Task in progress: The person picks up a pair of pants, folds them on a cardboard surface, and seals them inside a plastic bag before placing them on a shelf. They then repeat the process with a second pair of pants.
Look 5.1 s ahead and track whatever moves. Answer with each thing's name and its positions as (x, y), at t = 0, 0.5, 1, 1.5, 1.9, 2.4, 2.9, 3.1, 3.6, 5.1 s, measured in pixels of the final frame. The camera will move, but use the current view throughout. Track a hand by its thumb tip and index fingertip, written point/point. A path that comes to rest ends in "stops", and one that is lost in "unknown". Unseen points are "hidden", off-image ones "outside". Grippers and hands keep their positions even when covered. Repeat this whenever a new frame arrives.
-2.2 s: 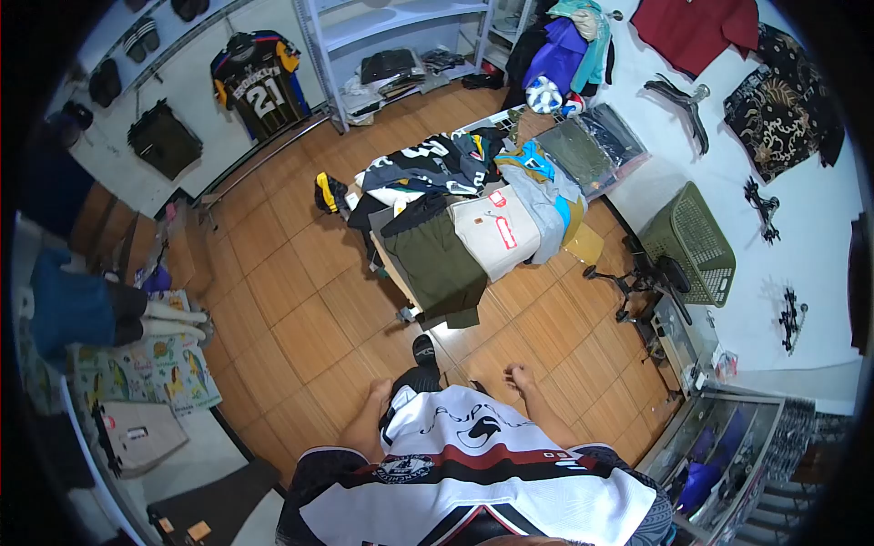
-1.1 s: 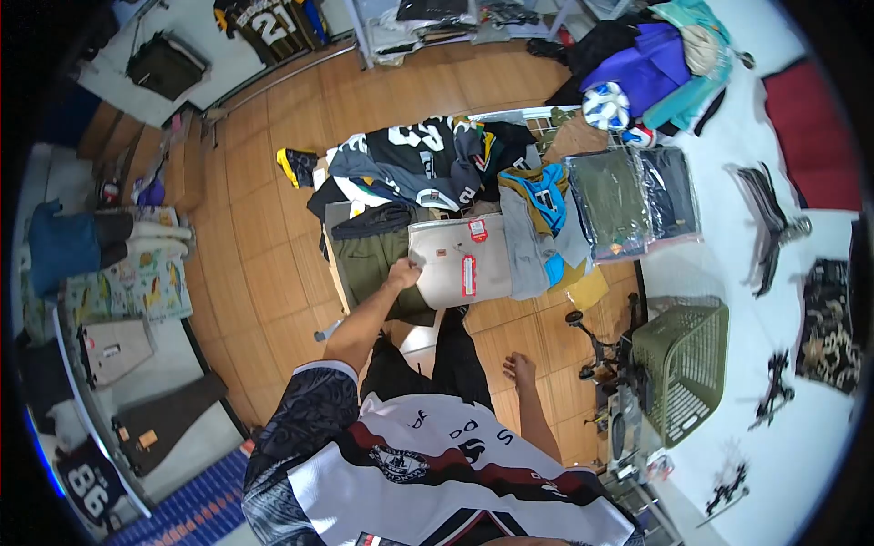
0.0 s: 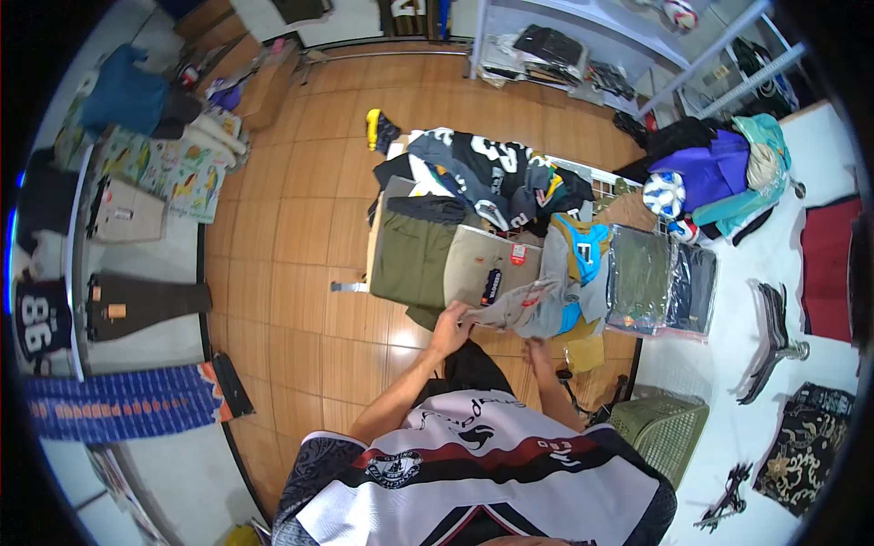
beige shorts with red tags: (511, 307) (407, 376) (335, 493) outside outside outside outside outside outside outside
left hand: (472, 316)/(473, 309) (381, 477)/(380, 471) outside outside outside outside outside outside outside outside
right hand: (525, 339)/(527, 336) (428, 382)/(409, 355) (328, 485)/(322, 483) outside outside outside outside outside outside outside

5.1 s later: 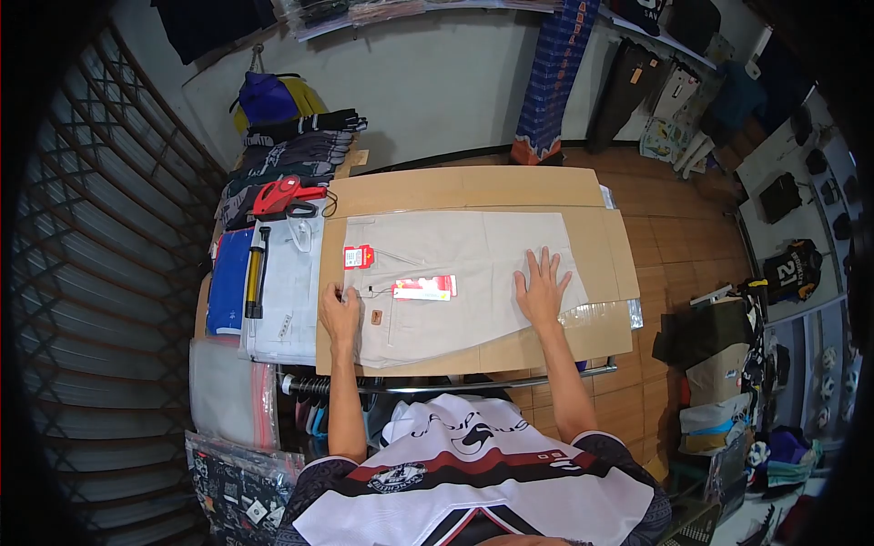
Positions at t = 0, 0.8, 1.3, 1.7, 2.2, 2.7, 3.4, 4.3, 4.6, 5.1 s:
beige shorts with red tags: (457, 285) (473, 279) (480, 276) (480, 276) (480, 276) (410, 327) (395, 295) (400, 283) (396, 271) (398, 261)
cardboard folding board: (475, 270) (475, 270) (475, 270) (482, 266) (490, 267) (434, 254) (455, 259) (468, 272) stops
left hand: (350, 290)/(343, 292) (366, 288)/(358, 290) (362, 288)/(357, 291) (361, 287)/(355, 291) (359, 290)/(347, 285) (349, 333)/(342, 326) (344, 335)/(340, 327) (443, 299)/(402, 286) (417, 264)/(380, 258) (442, 256)/(399, 232)
right hand: (519, 276)/(533, 252) (535, 273)/(549, 249) (623, 291)/(646, 285) (623, 289)/(643, 283) (656, 290)/(631, 267) (469, 299)/(467, 272) (469, 308)/(482, 293) (423, 255)/(431, 236) (435, 285)/(451, 260) (545, 278)/(551, 267)

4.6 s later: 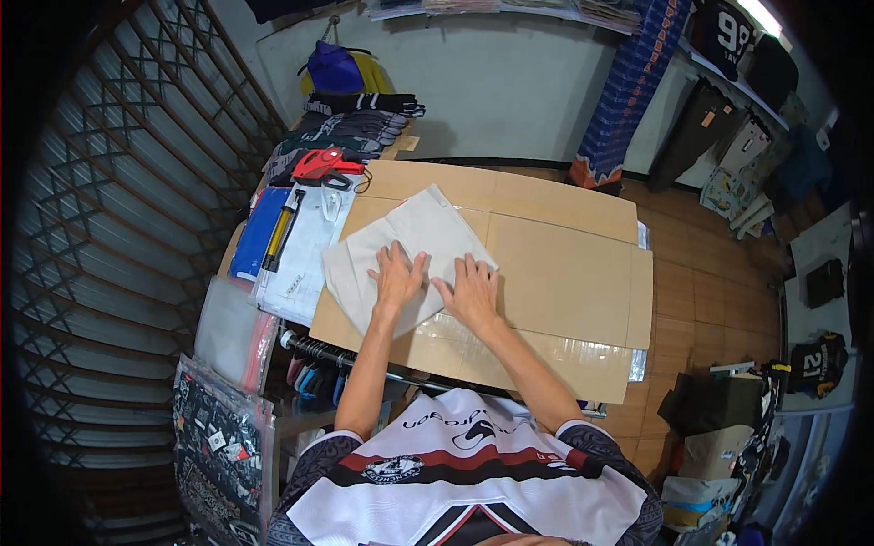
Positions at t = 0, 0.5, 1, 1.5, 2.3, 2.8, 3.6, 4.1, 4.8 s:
clear plastic zip bag: hidden hidden hidden (219, 335) (222, 333) (235, 315) (556, 280) (675, 284) (664, 303)
left hand: (425, 258)/(393, 243) (452, 255)/(417, 223) (398, 282)/(382, 265) (269, 337)/(258, 332) (240, 347)/(238, 349) (259, 300)/(250, 294) (593, 342)/(604, 321) (620, 309)/(629, 300) (661, 249)/(659, 241)
right hand: (435, 282)/(460, 262) (548, 304)/(558, 294) (536, 292)/(551, 275) (524, 273)/(545, 256) (525, 270)/(546, 255) (526, 271)/(544, 257) (636, 301)/(641, 292) (690, 358)/(693, 348) (664, 345)/(666, 348)

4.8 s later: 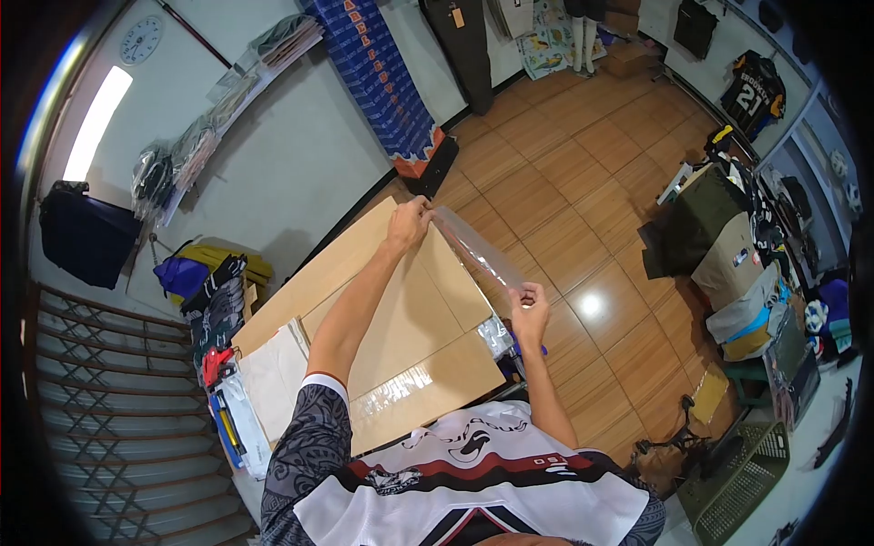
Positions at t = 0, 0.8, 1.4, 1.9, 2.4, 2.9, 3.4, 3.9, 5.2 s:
beige shorts with red tags: (273, 378) (273, 378) (273, 378) (273, 378) (289, 381) (311, 368) (317, 359) (313, 361) (327, 353)
clear plastic zip bag: (478, 254) (440, 283) (405, 309) (385, 325) (382, 327) (367, 335) (374, 331) stops
left hand: (433, 213)/(427, 208) (392, 244)/(390, 239) (324, 301)/(324, 297) (291, 361)/(282, 345) (311, 379)/(294, 351) (344, 373)/(331, 339) (349, 352)/(332, 323) (357, 405)/(349, 377) (359, 394)/(334, 357)
right hand: (513, 290)/(521, 287) (452, 349)/(459, 352) (375, 396)/(382, 395) (364, 385)/(369, 377) (347, 348)/(352, 343) (335, 350)/(342, 348) (363, 379)/(360, 367) (373, 394)/(376, 382) (361, 391)/(371, 390)

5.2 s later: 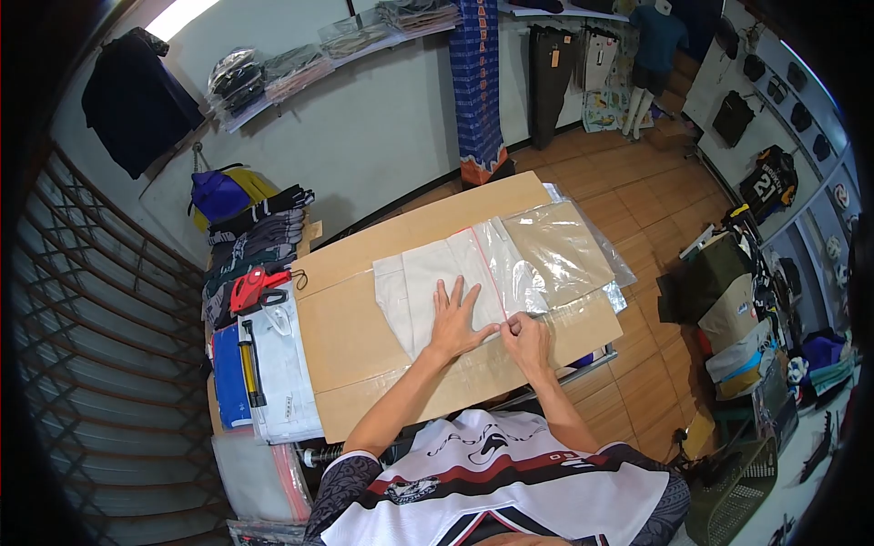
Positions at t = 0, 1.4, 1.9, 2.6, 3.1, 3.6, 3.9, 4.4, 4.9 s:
beige shorts with red tags: (453, 287) (475, 285) (478, 285) (509, 275) (556, 259) (548, 261) (546, 261) (612, 224) (663, 144)
clear plastic zip bag: (549, 259) (549, 263) (549, 264) (550, 261) (565, 254) (551, 261) (553, 258) (617, 222) (680, 147)
left hand: (496, 329)/(476, 286) (489, 329)/(489, 294) (477, 320)/(486, 290) (499, 315)/(486, 273) (553, 292)/(542, 253) (538, 289)/(527, 263) (490, 304)/(477, 289) (491, 304)/(476, 291) (537, 272)/(516, 252)
right hand: (505, 324)/(512, 325) (505, 328)/(509, 329) (506, 329)/(510, 329) (509, 332)/(512, 332) (568, 319)/(570, 312) (620, 245)/(625, 243) (602, 242)/(598, 245) (656, 205)/(655, 197) (713, 162)/(711, 148)

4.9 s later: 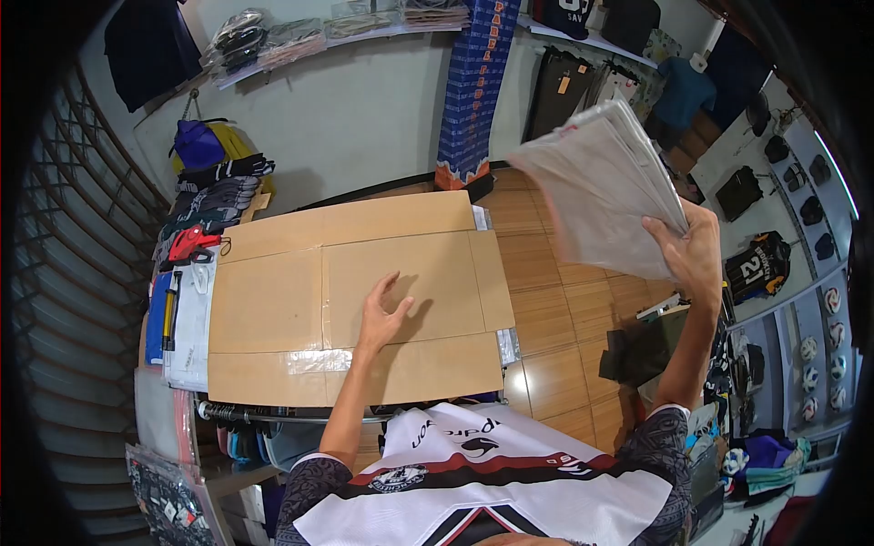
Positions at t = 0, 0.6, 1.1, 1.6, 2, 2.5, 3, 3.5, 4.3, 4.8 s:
beige shorts with red tags: (612, 191) (403, 272) (405, 296) stops
clear plastic zip bag: (606, 194) (399, 286) (398, 298) (393, 300) (387, 315) (386, 322) stops
left hand: (413, 298)/(399, 272) (355, 363)/(353, 362) (333, 361)/(339, 365) (325, 360)/(330, 364) (321, 376)/(325, 381) (317, 383)/(324, 389) stops
right hand: (649, 223)/(653, 204) (424, 217)/(424, 196) (454, 317)/(465, 302) (458, 364)/(459, 369) (454, 389)/(453, 392) (454, 393)/(450, 397) (451, 394)/(446, 398) (447, 395)/(442, 398) (434, 397)/(433, 399) (434, 397)/(431, 400)

